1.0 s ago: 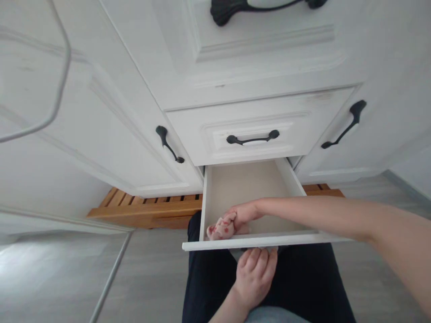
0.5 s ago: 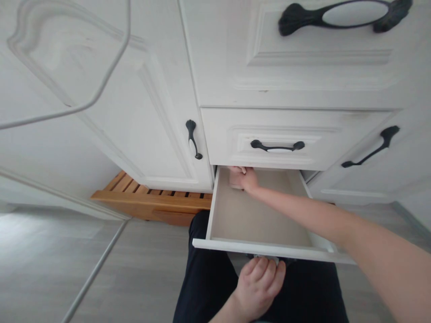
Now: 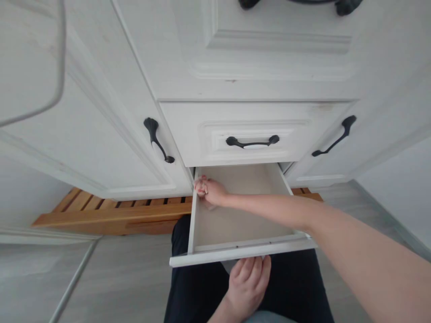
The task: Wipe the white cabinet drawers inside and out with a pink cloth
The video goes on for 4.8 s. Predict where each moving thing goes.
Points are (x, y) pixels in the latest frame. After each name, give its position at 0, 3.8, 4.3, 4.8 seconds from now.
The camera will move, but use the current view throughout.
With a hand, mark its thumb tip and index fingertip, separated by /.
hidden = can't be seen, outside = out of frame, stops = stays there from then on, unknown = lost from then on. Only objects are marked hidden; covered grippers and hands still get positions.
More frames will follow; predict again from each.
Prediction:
pink patterned cloth: (203, 191) (206, 189) (231, 214) (220, 181)
right hand: (203, 194)/(199, 189) (211, 194)/(208, 190) (235, 209)/(223, 209) (223, 184)/(222, 185)

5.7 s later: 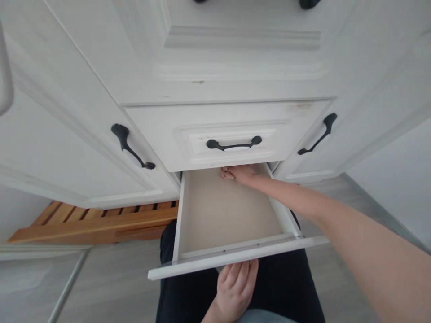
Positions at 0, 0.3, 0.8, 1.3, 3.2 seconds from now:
pink patterned cloth: (228, 174) (233, 235) (241, 172) (261, 229) (262, 229)
right hand: (229, 177)/(226, 179) (241, 233)/(240, 233) (236, 166)/(235, 172) (266, 229)/(265, 229) (275, 227)/(272, 230)

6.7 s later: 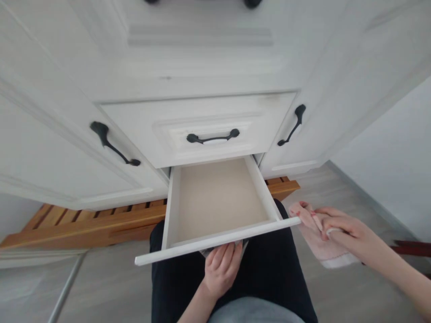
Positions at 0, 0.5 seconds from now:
pink patterned cloth: (321, 237) (285, 232)
white drawer with black handle: (217, 206) (217, 184)
left hand: (234, 255)/(240, 245) (230, 214)/(233, 201)
right hand: (321, 228)/(328, 241) (299, 235)/(292, 240)

